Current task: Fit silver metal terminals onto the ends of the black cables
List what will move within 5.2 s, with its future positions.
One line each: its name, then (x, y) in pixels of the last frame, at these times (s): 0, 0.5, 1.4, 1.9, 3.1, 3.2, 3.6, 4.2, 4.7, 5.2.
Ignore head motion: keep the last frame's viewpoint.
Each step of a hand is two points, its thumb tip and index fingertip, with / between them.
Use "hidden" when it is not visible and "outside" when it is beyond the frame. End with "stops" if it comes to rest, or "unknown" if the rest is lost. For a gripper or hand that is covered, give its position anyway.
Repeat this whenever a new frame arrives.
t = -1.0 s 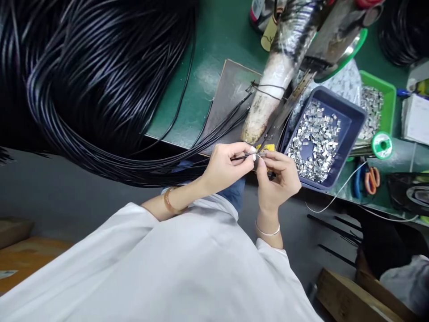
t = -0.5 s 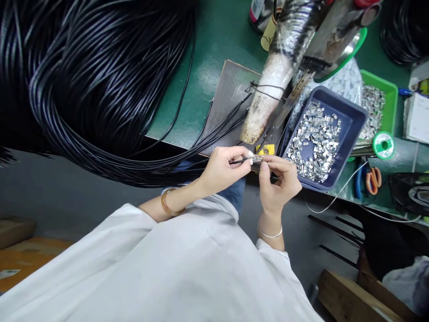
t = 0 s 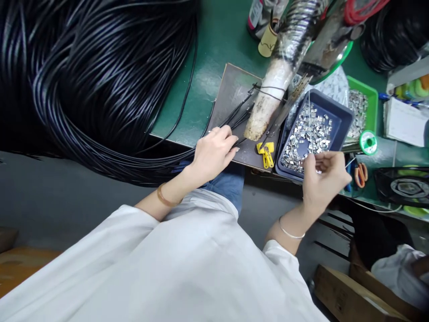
black cable: (237, 142) (242, 174) (241, 157) (242, 163) (242, 152) (241, 150) (243, 148) (241, 150) (242, 151) (242, 159)
silver metal terminal: hidden hidden (295, 165) (261, 159) (260, 153) (260, 152) (260, 150) (260, 151) (259, 152) (261, 157)
thin silver solder wire: (351, 164) (338, 177) (352, 168) (335, 196) (333, 192) (332, 191) stops
left hand: (237, 147)/(237, 141) (259, 182)/(258, 183) (258, 161)/(251, 168) (258, 164)/(257, 166) (260, 155)/(259, 157) (258, 154)/(258, 155) (259, 152)/(260, 154) (256, 154)/(257, 159) (256, 154)/(257, 157) (254, 159)/(258, 160)
right hand: (310, 156)/(313, 159) (302, 141)/(306, 144) (297, 157)/(302, 165) (263, 163)/(261, 164) (260, 162)/(262, 165) (261, 161)/(262, 165) (260, 158)/(261, 161) (261, 160)/(262, 162) (260, 162)/(262, 163) (266, 157)/(267, 160)

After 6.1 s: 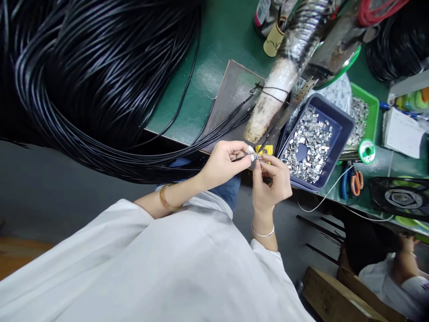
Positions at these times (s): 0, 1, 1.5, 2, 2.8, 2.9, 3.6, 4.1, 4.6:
black cable: hidden hidden (227, 121) (178, 93) (239, 164) (240, 164) (239, 166) (241, 172) (238, 160)
silver metal terminal: (258, 157) (258, 168) hidden hidden hidden hidden hidden hidden hidden
silver metal terminal: hidden hidden hidden hidden (261, 162) (259, 162) (258, 165) (259, 172) (259, 164)
thin silver solder wire: (324, 198) (331, 193) (348, 169) (343, 174) (329, 202) (329, 203) (329, 203) (326, 204) (325, 201)
left hand: (255, 158)/(254, 161) (251, 168)/(249, 173) (225, 137)/(228, 133) (188, 127)/(178, 122) (257, 168)/(254, 170) (258, 168)/(252, 172) (255, 169)/(252, 172) (254, 173)/(254, 178) (260, 167)/(254, 167)
right hand: (256, 163)/(258, 163) (283, 170)/(285, 170) (313, 157)/(314, 160) (302, 155)/(304, 156) (263, 165)/(261, 166) (261, 165)/(259, 165) (259, 168)/(259, 167) (259, 172)/(259, 174) (265, 173)/(265, 173)

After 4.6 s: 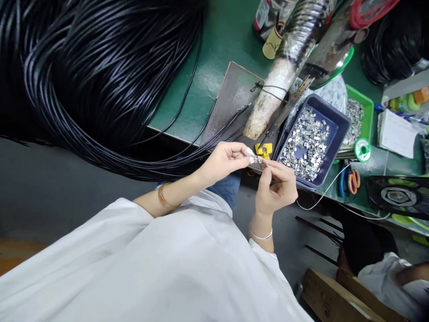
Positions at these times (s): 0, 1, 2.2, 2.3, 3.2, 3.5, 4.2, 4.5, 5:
silver metal terminal: (259, 160) (259, 151) (258, 151) (258, 152) (258, 152) (255, 161) (258, 156) (258, 152) (259, 152)
left hand: (261, 163)/(254, 163) (256, 155)/(258, 154) (255, 157)/(258, 156) (253, 157)/(257, 157) (254, 158)/(256, 159) (252, 162)/(256, 163) (251, 158)/(254, 160) (254, 155)/(255, 158) (256, 153)/(257, 155)
right hand: (265, 169)/(266, 168) (257, 160)/(260, 158) (258, 159)/(260, 157) (257, 160)/(259, 160) (259, 160)/(261, 160) (255, 165)/(258, 161) (275, 164)/(279, 162) (258, 160)/(260, 159) (259, 159)/(262, 160)

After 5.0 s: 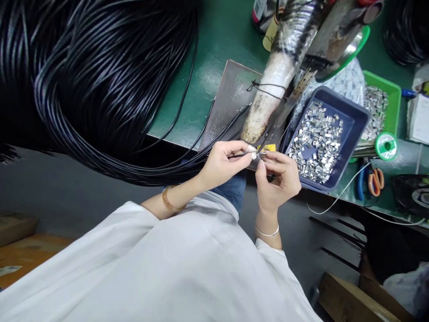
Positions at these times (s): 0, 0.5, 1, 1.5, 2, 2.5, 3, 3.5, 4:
black cable: (238, 155) (238, 155) (237, 157) (231, 180) hidden hidden hidden hidden hidden
black cable: hidden hidden hidden hidden (208, 101) (237, 167) stops
silver metal terminal: (259, 155) (260, 155) (258, 156) (249, 187) hidden hidden hidden hidden hidden
thin silver solder wire: (337, 198) (338, 198) (339, 199) (360, 172) (351, 182) (360, 173) (336, 213) (335, 208) (334, 206)
left hand: (255, 157)/(258, 158) (255, 157)/(257, 157) (254, 158)/(254, 162) (240, 182)/(238, 183) (212, 117)/(210, 112) (258, 176)/(254, 170) (260, 174)/(254, 170) (259, 171)/(251, 175) (255, 171)/(251, 169)
right hand: (259, 162)/(262, 164) (259, 164)/(262, 167) (260, 161)/(260, 163) (311, 165)/(315, 169) (303, 149)/(309, 151) (308, 153)/(313, 162) (259, 166)/(258, 166) (258, 168)/(257, 167) (267, 173)/(266, 174)

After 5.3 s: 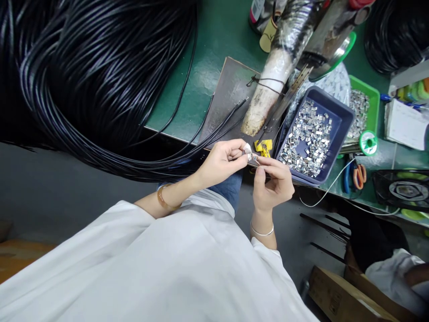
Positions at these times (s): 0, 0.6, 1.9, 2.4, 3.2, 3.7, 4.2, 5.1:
silver metal terminal: (255, 158) (257, 150) (256, 149) (256, 151) (256, 146) (258, 147) (257, 151) (257, 156)
thin silver solder wire: (328, 191) (329, 189) (328, 185) (327, 186) (329, 184) (329, 183) (329, 183) (343, 160)
left hand: (253, 157)/(249, 161) (255, 152)/(254, 157) (252, 150)/(251, 156) (256, 153)/(250, 159) (253, 150)/(252, 153) (253, 151)/(256, 153) (249, 156)/(248, 158) (251, 160)/(254, 159)
right hand: (258, 168)/(261, 168) (257, 161)/(258, 163) (256, 158)/(258, 160) (258, 156)/(258, 156) (255, 157)/(257, 159) (257, 158)/(261, 159) (263, 158)/(264, 158) (306, 174)/(318, 167)

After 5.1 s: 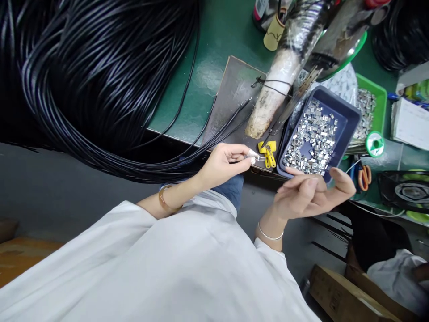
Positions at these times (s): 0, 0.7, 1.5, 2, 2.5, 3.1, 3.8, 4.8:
black cable: (239, 158) (243, 151) (243, 168) hidden hidden hidden hidden hidden
bunch of black cables: (216, 137) (216, 137) (216, 137) (202, 149) (223, 177) (241, 162) (184, 60) (208, 122)
silver metal terminal: (261, 158) (261, 150) (258, 173) hidden hidden hidden hidden hidden
silver metal terminal: hidden hidden hidden hidden hidden (285, 159) (286, 165) (265, 160)
thin silver solder wire: (352, 165) (336, 189) (350, 173) (358, 163) (353, 167) (339, 201) (340, 201) (335, 202)
left hand: (256, 163)/(258, 162) (258, 151)/(258, 154) (252, 173)/(250, 179) (195, 159)/(193, 132) (230, 207)/(238, 195) (254, 174)/(247, 179) (213, 53)/(212, 52) (256, 161)/(252, 161)
right hand: (312, 179)/(325, 172) (262, 157)/(264, 158) (268, 169)/(272, 170) (317, 157)/(319, 159) (306, 155)/(310, 155) (291, 164)/(294, 168) (292, 170)/(290, 172) (269, 166)/(267, 164)

